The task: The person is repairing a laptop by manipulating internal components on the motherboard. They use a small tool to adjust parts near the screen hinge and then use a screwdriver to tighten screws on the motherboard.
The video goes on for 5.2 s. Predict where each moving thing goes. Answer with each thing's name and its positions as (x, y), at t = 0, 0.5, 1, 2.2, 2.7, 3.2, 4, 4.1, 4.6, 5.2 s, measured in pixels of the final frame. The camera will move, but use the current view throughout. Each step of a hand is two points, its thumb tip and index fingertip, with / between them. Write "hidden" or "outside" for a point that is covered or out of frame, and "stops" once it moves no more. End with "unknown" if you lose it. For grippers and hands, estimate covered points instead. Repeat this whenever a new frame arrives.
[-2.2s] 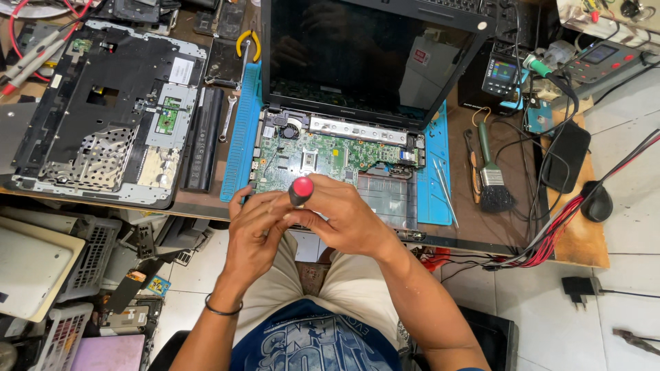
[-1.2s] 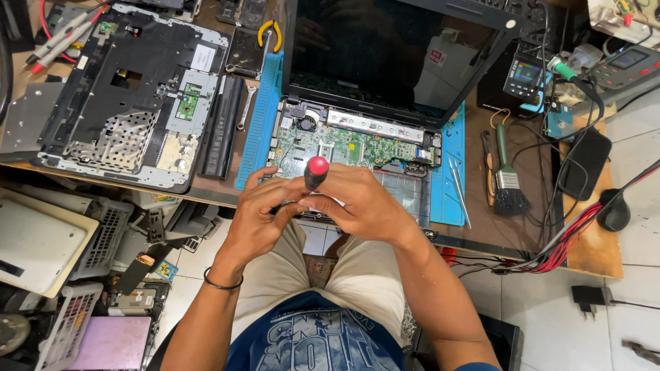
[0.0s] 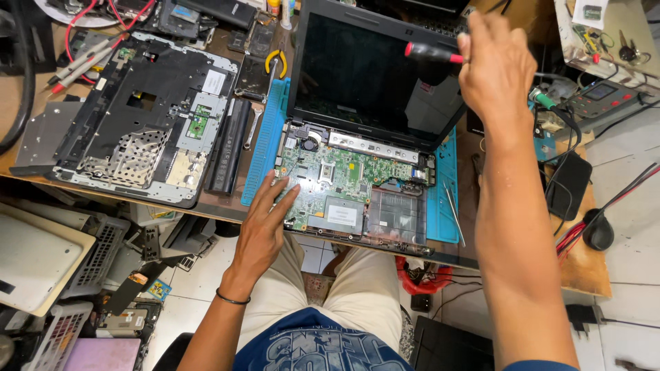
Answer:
red and black screwdriver: (458, 59) (458, 141) (455, 228) (445, 81) (566, 112) (450, 234) (419, 254) (417, 256) (400, 240) (350, 216)
black laptop with exposed motherboard: (368, 132) (360, 146) (361, 171) (362, 172) (363, 172) (358, 175) stops
left hand: (275, 211)/(299, 187) (280, 206)/(285, 179) (277, 186)/(276, 192) (265, 188)/(270, 179) (275, 194)/(279, 198) (314, 225)/(314, 203) (311, 227)/(312, 222) (313, 228)/(312, 223) (280, 229)/(265, 204) (266, 233)/(260, 218)
right hand: (463, 37)/(475, 20) (456, 120)/(458, 108) (438, 215)/(441, 185) (432, 79)/(419, 89) (550, 99)/(531, 103) (436, 230)/(428, 227) (407, 249)/(401, 243) (400, 252)/(398, 243) (353, 233)/(357, 229) (312, 218)/(318, 216)

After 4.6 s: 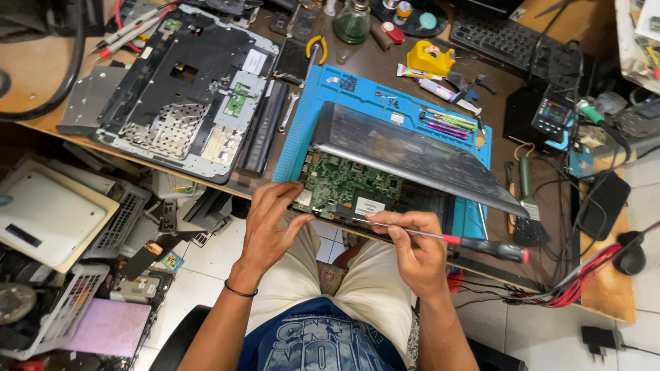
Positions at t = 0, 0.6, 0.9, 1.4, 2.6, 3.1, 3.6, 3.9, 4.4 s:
red and black screwdriver: (441, 238) (390, 208) (376, 196) (319, 173) (328, 175) (326, 168) (339, 177) (373, 177) (498, 214)
left hand: (315, 214)/(304, 187) (302, 216)/(297, 201) (303, 214)/(298, 199) (311, 198)/(306, 195) (312, 199)/(313, 203) (311, 196)/(307, 207) (306, 218)/(306, 193) (305, 210)/(307, 204) (307, 210)/(307, 209)
right hand: (392, 226)/(397, 222) (351, 206)/(356, 205) (336, 203)/(343, 198) (296, 197)/(306, 185) (306, 196)/(307, 192) (309, 190)/(308, 191) (318, 190)/(319, 184) (336, 186)/(339, 182) (482, 207)/(501, 186)

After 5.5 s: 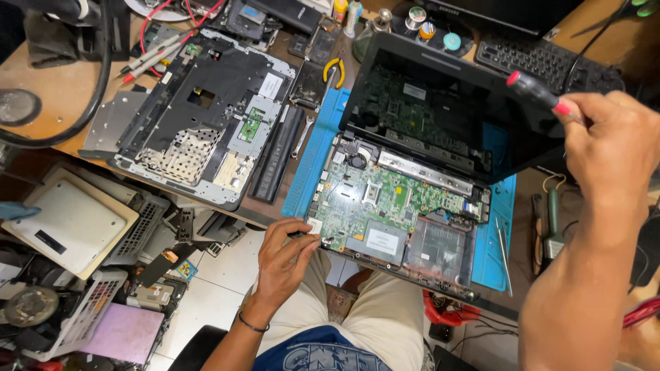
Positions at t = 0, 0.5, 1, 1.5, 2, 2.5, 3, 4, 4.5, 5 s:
red and black screwdriver: (561, 108) (555, 131) (553, 133) (555, 136) (528, 171) (361, 225) (483, 230) (528, 309) (592, 328) (592, 304)
left hand: (315, 241)/(318, 238) (325, 206)/(325, 213) (334, 207)/(329, 213) (340, 219)/(342, 218) (353, 210)/(354, 210) (353, 220)/(350, 226) (361, 224)/(361, 221) (347, 210)/(354, 201) stops
right hand: (564, 105)/(562, 96) (558, 113)/(558, 112) (554, 113)/(559, 119) (556, 115)/(559, 120) (529, 149)/(548, 124) (356, 233)/(357, 222) (464, 228)/(417, 220) (500, 282)/(476, 268) (577, 308)/(571, 289) (594, 313)/(576, 264)

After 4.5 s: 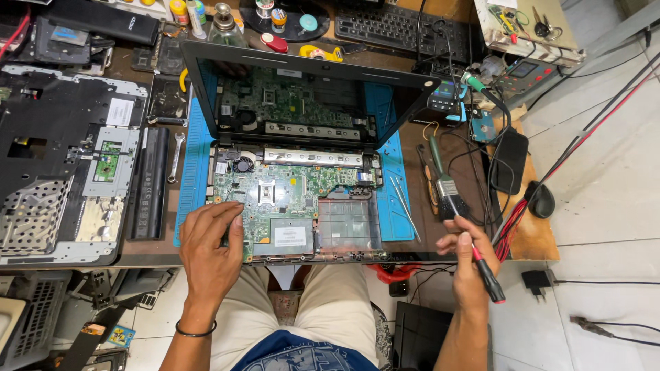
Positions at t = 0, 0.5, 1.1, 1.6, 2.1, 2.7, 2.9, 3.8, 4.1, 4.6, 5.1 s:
red and black screwdriver: (473, 248) (466, 228) (455, 212) (421, 200) (420, 212) stops
left hand: (238, 219)/(244, 209) (240, 217)/(244, 212) (231, 216)/(238, 211) (213, 215)/(218, 203) (227, 206)/(218, 193) (225, 197)/(217, 199) (223, 196)/(215, 197) (220, 198)/(222, 187) stops
right hand: (463, 235)/(458, 220) (472, 235)/(455, 198) (451, 226)/(440, 220) (423, 219)/(421, 212) (309, 240)/(303, 226) (263, 204)/(249, 192) (257, 193)/(238, 185) (250, 192)/(229, 189) stops

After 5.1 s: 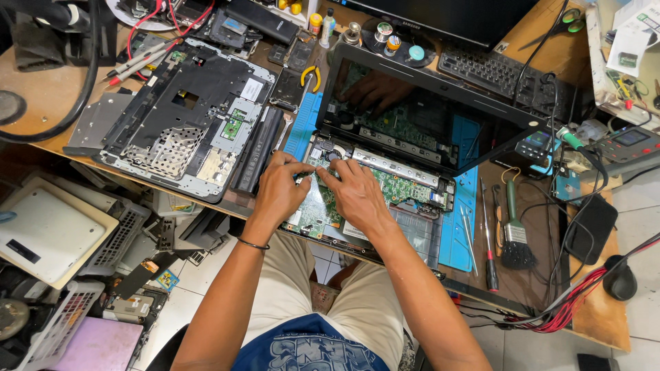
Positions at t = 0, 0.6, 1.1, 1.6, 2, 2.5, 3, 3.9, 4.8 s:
left hand: (307, 178)/(313, 171) (293, 192)/(307, 180) (294, 200)/(311, 187) (297, 203)/(312, 187) (296, 203)/(313, 185) (297, 201)/(312, 184) (301, 197)/(311, 183) stops

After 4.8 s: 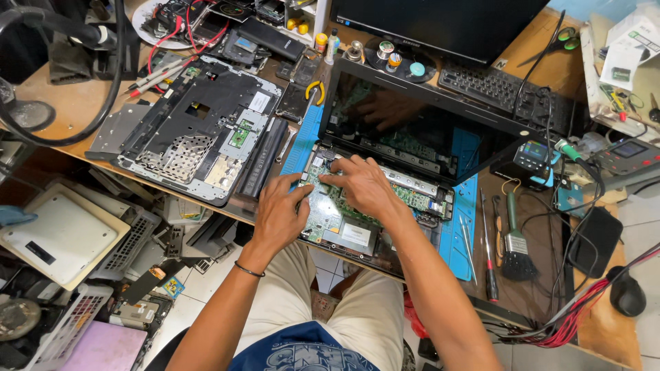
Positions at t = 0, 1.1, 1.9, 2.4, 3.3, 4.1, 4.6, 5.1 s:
black laptop with exposed motherboard: (390, 165) (390, 165) (390, 165) (390, 165) (390, 165) (390, 165) (390, 165) (381, 187)
right hand: (347, 182)/(327, 183) (365, 204)/(347, 194) (385, 246)/(367, 233) (392, 266)/(378, 251) (402, 269)/(387, 251) (402, 272)/(388, 255) (481, 173)/(493, 141) (449, 203)/(459, 183)

